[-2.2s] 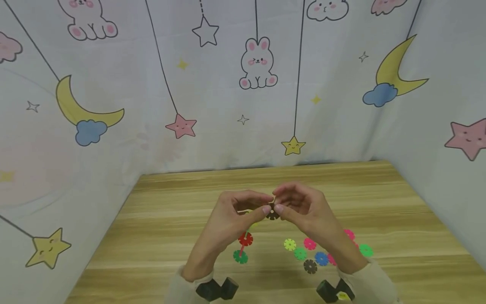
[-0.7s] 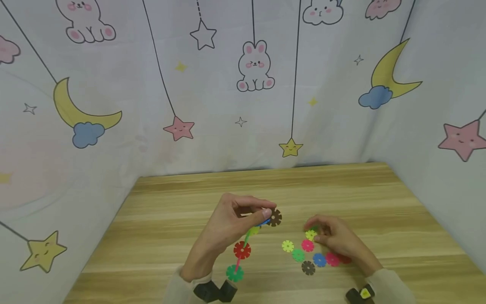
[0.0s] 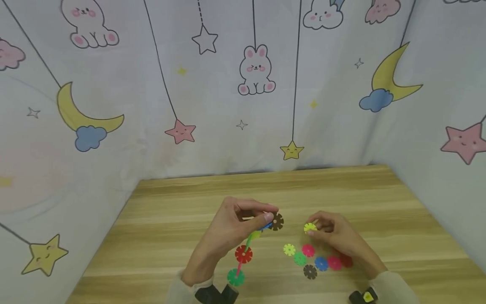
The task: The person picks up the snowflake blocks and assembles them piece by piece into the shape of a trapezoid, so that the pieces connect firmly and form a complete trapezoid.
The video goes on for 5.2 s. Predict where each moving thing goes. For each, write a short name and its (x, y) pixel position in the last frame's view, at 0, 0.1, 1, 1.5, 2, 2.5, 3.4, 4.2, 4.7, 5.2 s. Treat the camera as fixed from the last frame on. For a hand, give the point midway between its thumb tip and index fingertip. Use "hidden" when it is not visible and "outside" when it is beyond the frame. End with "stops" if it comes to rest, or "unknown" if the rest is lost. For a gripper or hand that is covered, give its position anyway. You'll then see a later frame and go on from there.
multicolored snowflake block chain: (251, 239) (251, 238) (250, 241) (251, 241) (251, 240) (252, 241) (251, 242) (252, 240) (253, 246) (247, 254)
yellow snowflake block: (310, 228) (308, 224) (294, 212) (291, 217) (290, 216) (288, 216) (287, 220) stops
right hand: (302, 226) (300, 223) (288, 212) (286, 215) (285, 214) (284, 216) stops

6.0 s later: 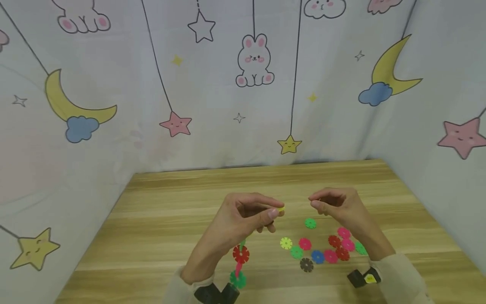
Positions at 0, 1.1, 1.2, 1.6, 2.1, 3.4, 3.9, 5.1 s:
green snowflake block: (311, 223) (311, 222) (311, 222) (312, 222) (308, 216) (302, 196) (297, 194) (290, 202)
right hand: (306, 201) (303, 220) (302, 220) (301, 219) (300, 216) (294, 193) (290, 190) (283, 197)

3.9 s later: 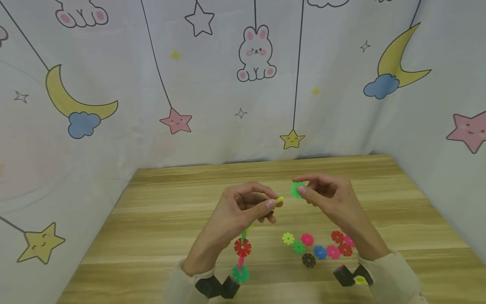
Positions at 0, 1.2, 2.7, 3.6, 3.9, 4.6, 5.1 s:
yellow snowflake block: (279, 200) (282, 203) (279, 204) (268, 218) stops
green snowflake block: (298, 190) (291, 199) (286, 200) (277, 210) stops
right hand: (291, 185) (284, 193) (279, 191) (273, 195) (283, 190) (326, 192) (340, 208)

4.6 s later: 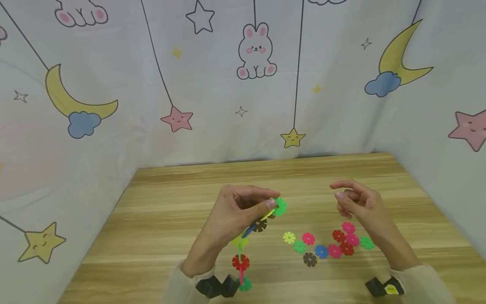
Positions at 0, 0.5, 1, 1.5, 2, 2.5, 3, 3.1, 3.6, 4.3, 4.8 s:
green snowflake block: (367, 242) (367, 242) (367, 242) (367, 242) (367, 242) (364, 236) (340, 219) (336, 216) (317, 208) (301, 207) (297, 207)
right hand: (327, 191) (342, 207) (357, 221) (357, 235) (356, 237) (352, 228) (332, 215) (327, 214) (311, 207) (296, 205) (291, 208)

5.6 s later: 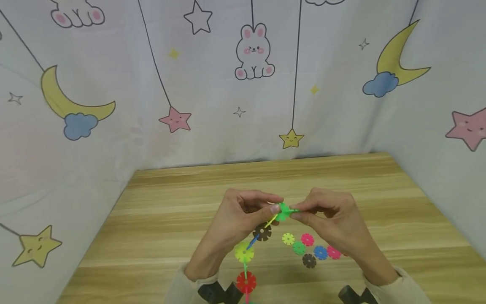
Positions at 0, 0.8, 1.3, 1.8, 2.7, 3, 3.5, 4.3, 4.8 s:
multicolored snowflake block chain: (245, 252) (244, 261) (239, 259) (239, 256) (239, 255) (238, 254) stops
green snowflake block: (282, 211) (270, 213) (266, 210) (266, 209) (265, 208) (264, 207) stops
green snowflake block: (292, 210) (286, 214) (284, 213) (284, 212) (283, 212) (282, 211) stops
yellow snowflake block: (289, 239) (289, 239) (289, 239) (289, 239) (292, 238) (290, 232) (288, 223) (295, 210) (292, 208)
right hand: (288, 214) (281, 218) (283, 210) (284, 228) (278, 235) (279, 228) (279, 221) (292, 212) (288, 211)

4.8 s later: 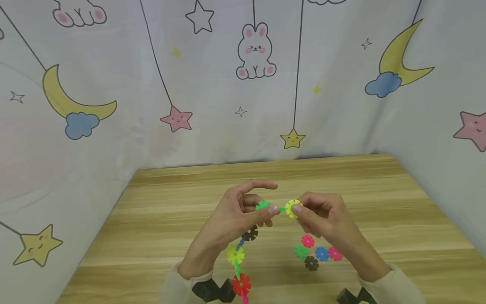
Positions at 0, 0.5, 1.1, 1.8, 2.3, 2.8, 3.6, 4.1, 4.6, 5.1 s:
multicolored snowflake block chain: (235, 253) (235, 253) (237, 253) (240, 256) (247, 258) (251, 260) (252, 259) (249, 258) (248, 258) (242, 256)
green snowflake block: (263, 205) (262, 205) (264, 206) (263, 207) (261, 227) (261, 227) (261, 227) (259, 225) (258, 225) (255, 224)
green snowflake block: (281, 209) (280, 208) (282, 210) (282, 210) (274, 219) (274, 218) (274, 217) (272, 216) (271, 215) (267, 216)
yellow snowflake block: (293, 209) (292, 206) (292, 207) (290, 207) (283, 214) (283, 214) (283, 212) (280, 211) stops
pink snowflake block: (308, 241) (308, 241) (308, 241) (308, 241) (308, 241) (308, 241) (308, 240) (306, 227) (301, 222) (294, 211)
right hand: (290, 212) (285, 202) (285, 204) (283, 205) (284, 207) (302, 216) (298, 235) (297, 221) (294, 217) (287, 208)

